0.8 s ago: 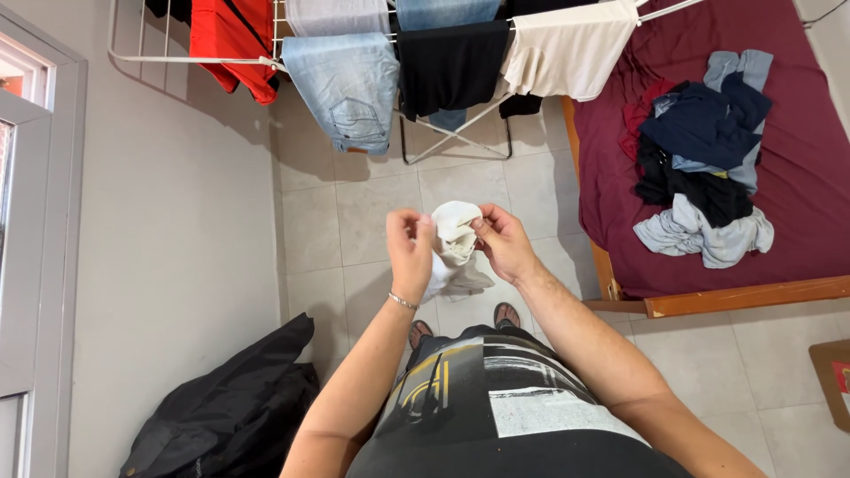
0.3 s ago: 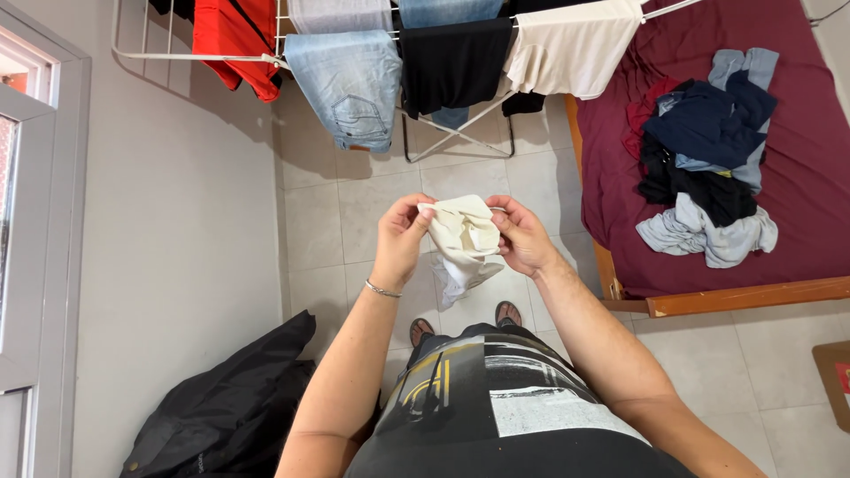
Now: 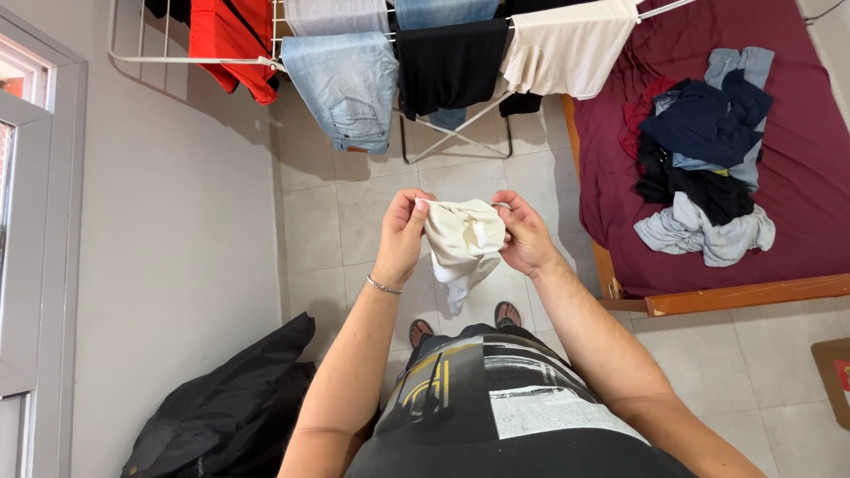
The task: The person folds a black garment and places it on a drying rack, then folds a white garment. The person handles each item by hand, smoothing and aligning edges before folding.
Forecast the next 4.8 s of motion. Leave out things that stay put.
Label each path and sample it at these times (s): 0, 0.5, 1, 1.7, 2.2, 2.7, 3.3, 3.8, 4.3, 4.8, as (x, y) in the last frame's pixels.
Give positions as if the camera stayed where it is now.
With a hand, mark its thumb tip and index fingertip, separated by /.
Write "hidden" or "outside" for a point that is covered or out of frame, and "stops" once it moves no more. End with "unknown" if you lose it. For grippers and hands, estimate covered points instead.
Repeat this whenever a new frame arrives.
white buttoned trousers: (464, 247) (467, 246) (466, 240) (463, 238) (452, 239) (447, 167) (448, 218) (432, 189) (451, 208) (456, 206)
left hand: (421, 199)/(428, 200) (454, 247)/(455, 230) (427, 229)/(419, 230) (449, 189)/(447, 187) (454, 177)/(454, 180) (452, 232)/(426, 209) (423, 174)/(439, 183) (392, 131)/(387, 114) (427, 187)/(432, 222) (430, 198)/(428, 190)
right hand: (501, 211)/(495, 201) (501, 206)/(499, 200) (513, 199)/(514, 194) (498, 207)/(493, 200) (457, 248)/(457, 206) (459, 137)/(446, 145) (489, 236)/(482, 245) (493, 208)/(483, 223) (483, 206)/(479, 191) (462, 244)/(457, 252)

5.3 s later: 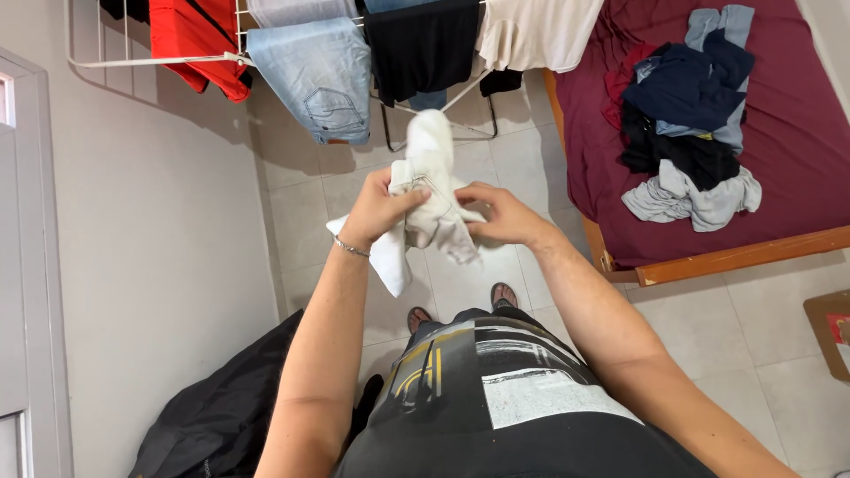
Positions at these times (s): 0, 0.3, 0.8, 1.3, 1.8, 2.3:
white buttoned trousers: (428, 202) (427, 216) (447, 229) (452, 247) (456, 255) (440, 246)
left hand: (434, 197)/(426, 182) (412, 172)/(393, 168) (435, 224)/(396, 222) (409, 221)/(405, 216) (435, 220)/(429, 215) (444, 214)/(444, 208)
right hand: (459, 234)/(447, 199) (440, 206)/(438, 208) (443, 200)/(443, 211) (454, 195)/(449, 215) (456, 197)/(467, 214) (454, 222)/(461, 195)

